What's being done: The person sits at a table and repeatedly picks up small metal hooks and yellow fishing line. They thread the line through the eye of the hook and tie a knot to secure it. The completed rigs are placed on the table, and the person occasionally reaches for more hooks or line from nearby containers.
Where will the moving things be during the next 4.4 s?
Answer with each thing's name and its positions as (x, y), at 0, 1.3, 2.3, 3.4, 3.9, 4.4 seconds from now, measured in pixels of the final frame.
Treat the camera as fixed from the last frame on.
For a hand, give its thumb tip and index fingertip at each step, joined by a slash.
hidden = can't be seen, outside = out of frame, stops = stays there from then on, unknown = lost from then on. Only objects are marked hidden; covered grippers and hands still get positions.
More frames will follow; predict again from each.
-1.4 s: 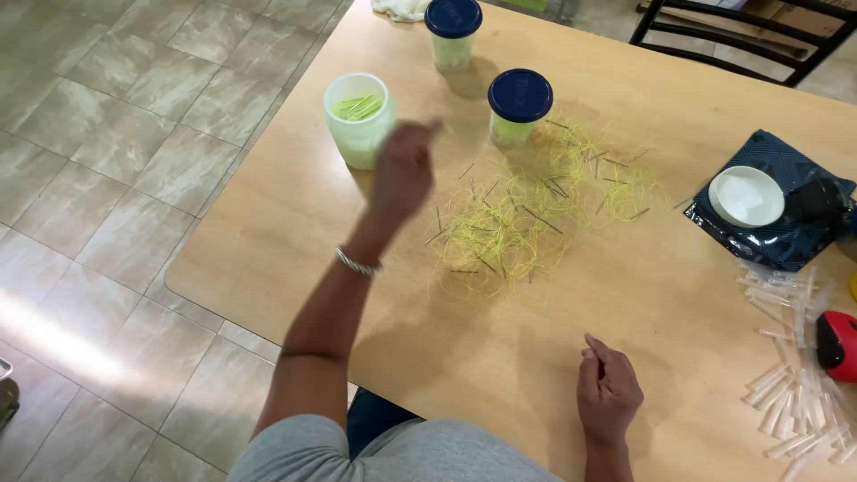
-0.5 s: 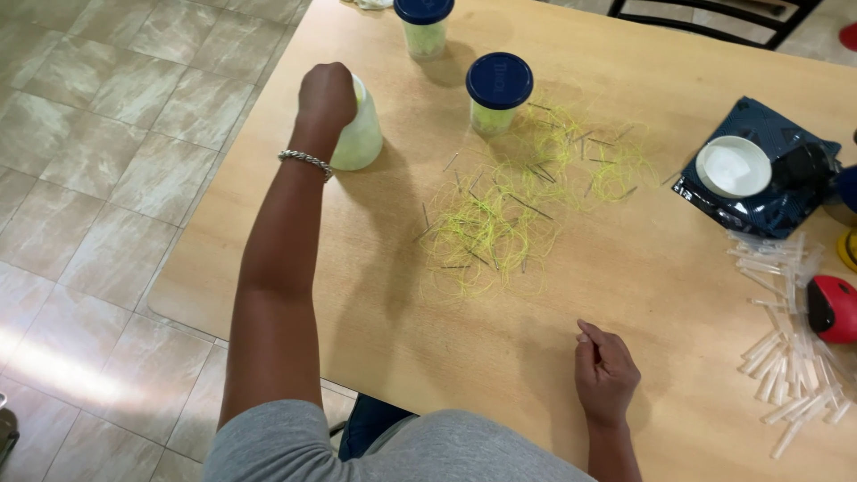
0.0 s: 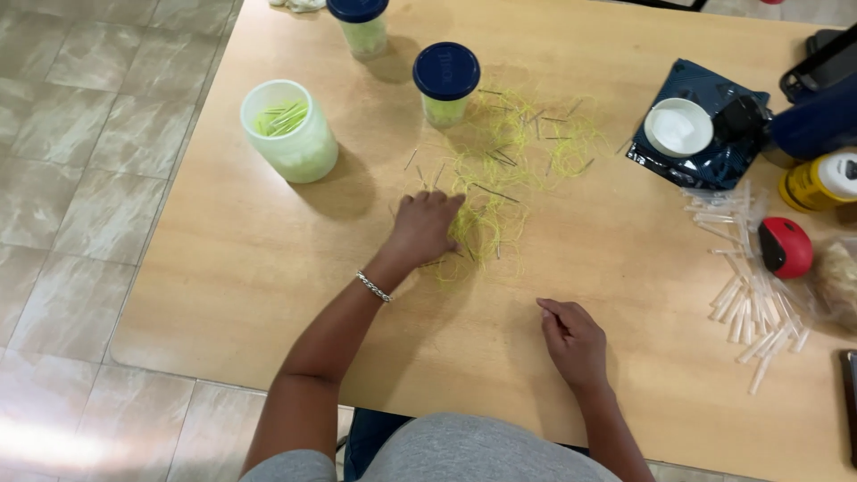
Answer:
yellow line with metal hook: hidden (657, 239) (634, 255) (697, 270) (697, 297) (673, 307)
tangled bunch of yellow lines and hooks: (462, 221) (406, 154) (458, 204) stops
left hand: (457, 245)/(463, 197) (420, 159)/(398, 116) (506, 241)/(516, 237) (348, 137)/(351, 145) (453, 184)/(436, 153) (527, 210)/(534, 192)
right hand: (548, 311)/(541, 303) (658, 250)/(672, 235) (648, 268)/(644, 261) (719, 281)/(734, 284) (733, 291)/(754, 285) (686, 324)/(704, 320)

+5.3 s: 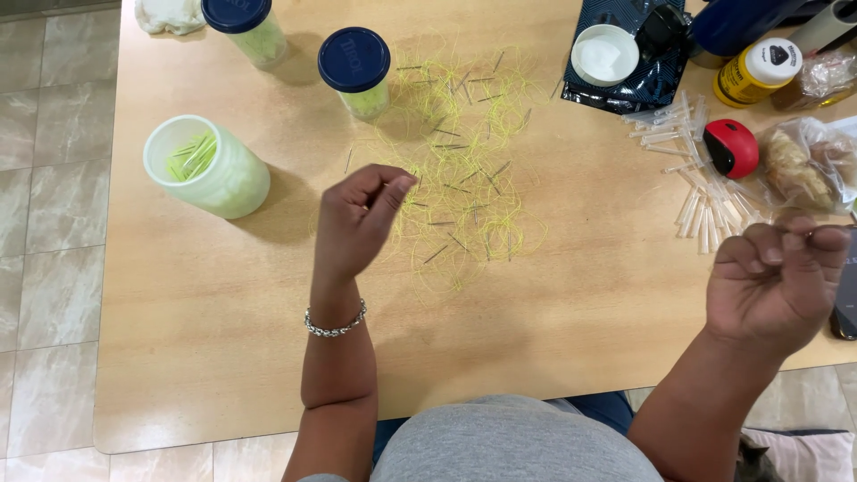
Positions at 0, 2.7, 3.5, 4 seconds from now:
yellow line with metal hook: (603, 208) (556, 240) (518, 259) (546, 247)
left hand: (409, 181)/(413, 188) (340, 229)/(335, 226) (512, 272)/(507, 274) (528, 265)/(549, 261)
right hand: (788, 237)/(826, 241) (756, 225)/(776, 213) (528, 265)/(526, 254) (551, 258)/(557, 243)

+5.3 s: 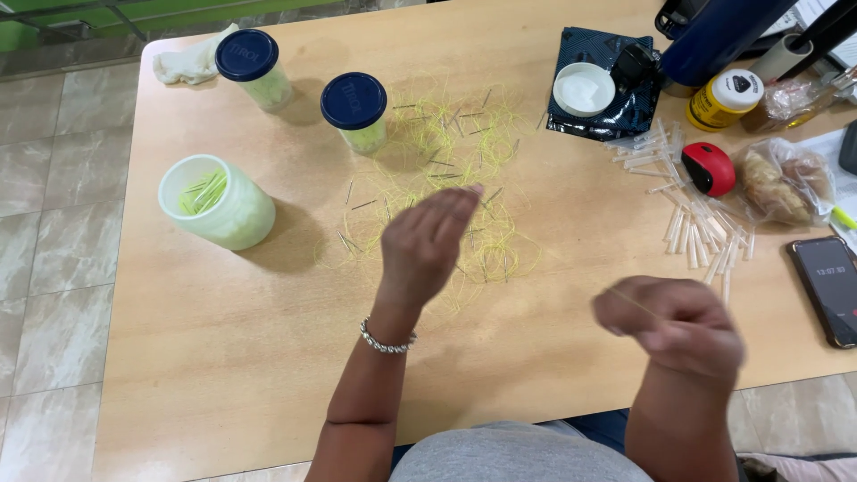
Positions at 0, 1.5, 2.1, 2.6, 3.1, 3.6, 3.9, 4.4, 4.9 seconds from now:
yellow line with metal hook: (556, 257) (513, 261) (514, 253) (500, 243) (464, 195) (502, 231) (506, 243) (500, 243) (513, 254)
left hand: (458, 203)/(479, 191) (501, 285)/(516, 272) (499, 289)/(516, 260) (497, 243)/(502, 218) (446, 203)/(461, 189) (492, 239)/(498, 231) (499, 254)/(507, 249) (498, 249)/(496, 261) (508, 271)/(520, 256)
right hand: (656, 338)/(665, 344) (523, 242)/(518, 239) (524, 236)/(522, 234) (512, 263)/(506, 266) (758, 304)/(789, 314) (553, 251)/(535, 254) (519, 236)/(509, 235) (515, 243)/(503, 239) (534, 248)/(519, 245)

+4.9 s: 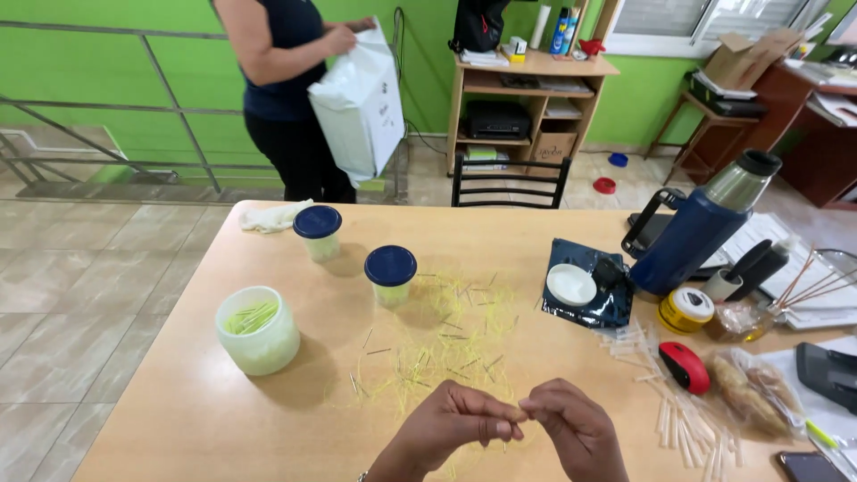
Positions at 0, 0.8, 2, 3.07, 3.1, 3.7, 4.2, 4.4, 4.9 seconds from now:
yellow line with metal hook: (517, 412) (510, 406) (531, 432) (510, 416) (513, 417) (484, 348) (520, 404) (523, 414) (517, 411)
left hand: (512, 428)/(523, 416) (506, 405)/(516, 399) (520, 453)/(530, 438) (511, 421)/(514, 401) (515, 420)/(518, 404) (483, 369)/(482, 346) (509, 430)/(522, 408) (513, 440)/(527, 414) (513, 437)/(523, 403)
right hand: (535, 409)/(523, 405) (514, 428)/(509, 437) (549, 433)/(540, 425) (518, 450)/(517, 460) (518, 453)/(518, 463) outside (549, 402)/(532, 392) (542, 404)/(532, 400) (526, 413)/(523, 403)

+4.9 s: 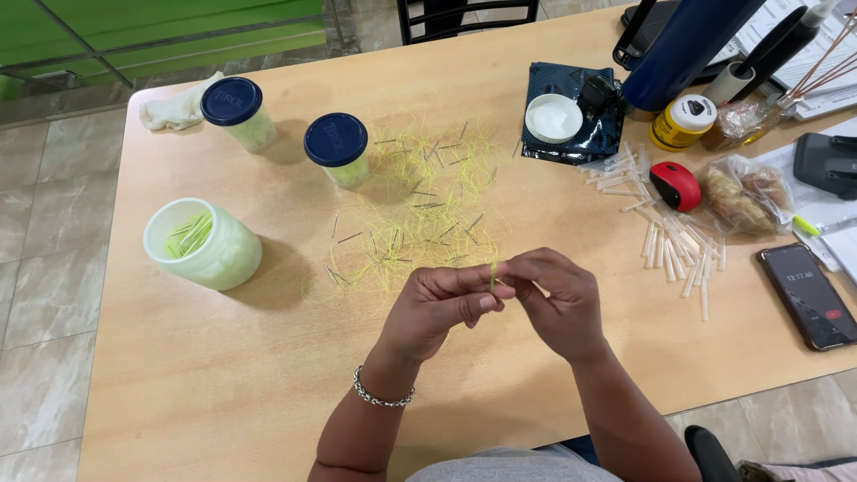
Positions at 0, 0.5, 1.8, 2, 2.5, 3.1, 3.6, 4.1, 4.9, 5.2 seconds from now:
yellow line with metal hook: (494, 276) (502, 264) (506, 285) (504, 284) (504, 277) (506, 276) (524, 299) (529, 314) (531, 293) (525, 317)
left hand: (492, 302)/(500, 266) (496, 275)/(515, 263) (496, 299)/(508, 284) (498, 297)/(506, 284) (498, 285)/(493, 265) (500, 288)/(493, 271) (527, 318)/(523, 291) (531, 337)/(534, 309) (540, 318)/(542, 285) (523, 325)/(528, 303)
right hand: (504, 276)/(500, 267) (516, 278)/(509, 283) (516, 292)/(511, 278) (510, 292)/(510, 282) (504, 290)/(509, 285) (505, 282)/(510, 279) (522, 309)/(531, 301) (543, 341)/(533, 324) (543, 324)/(536, 306) (535, 329)/(526, 330)

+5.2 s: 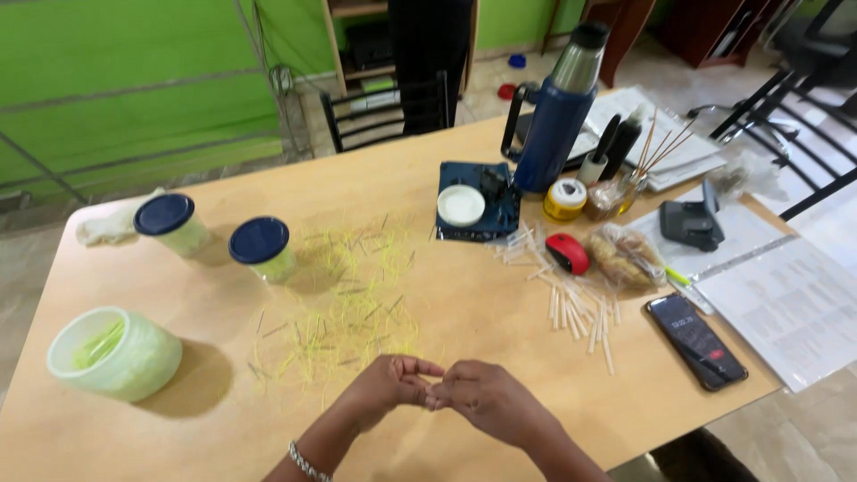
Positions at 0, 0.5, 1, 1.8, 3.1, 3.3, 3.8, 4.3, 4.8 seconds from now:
yellow line with metal hook: (434, 390) (445, 383) (449, 378) (571, 302) (481, 389) (462, 413) (445, 415) (440, 413) (386, 382)
small clear plastic tube: hidden hidden hidden (529, 277) (429, 402) (437, 403) (439, 414) (437, 414) (384, 382)
left hand: (434, 399)/(442, 376) (444, 390)/(448, 389) (452, 384)/(453, 384) (525, 284)/(522, 284) (427, 400)/(422, 368) (438, 411)/(438, 396) (439, 421)/(439, 408) (439, 415)/(440, 408) (386, 385)/(391, 381)
right hand: (438, 400)/(431, 403) (456, 381)/(447, 381) (459, 384)/(450, 380) (571, 300)/(568, 306) (485, 382)/(484, 384) (468, 407)/(468, 409) (449, 412)/(451, 413) (441, 412)/(446, 410) (388, 390)/(380, 380)

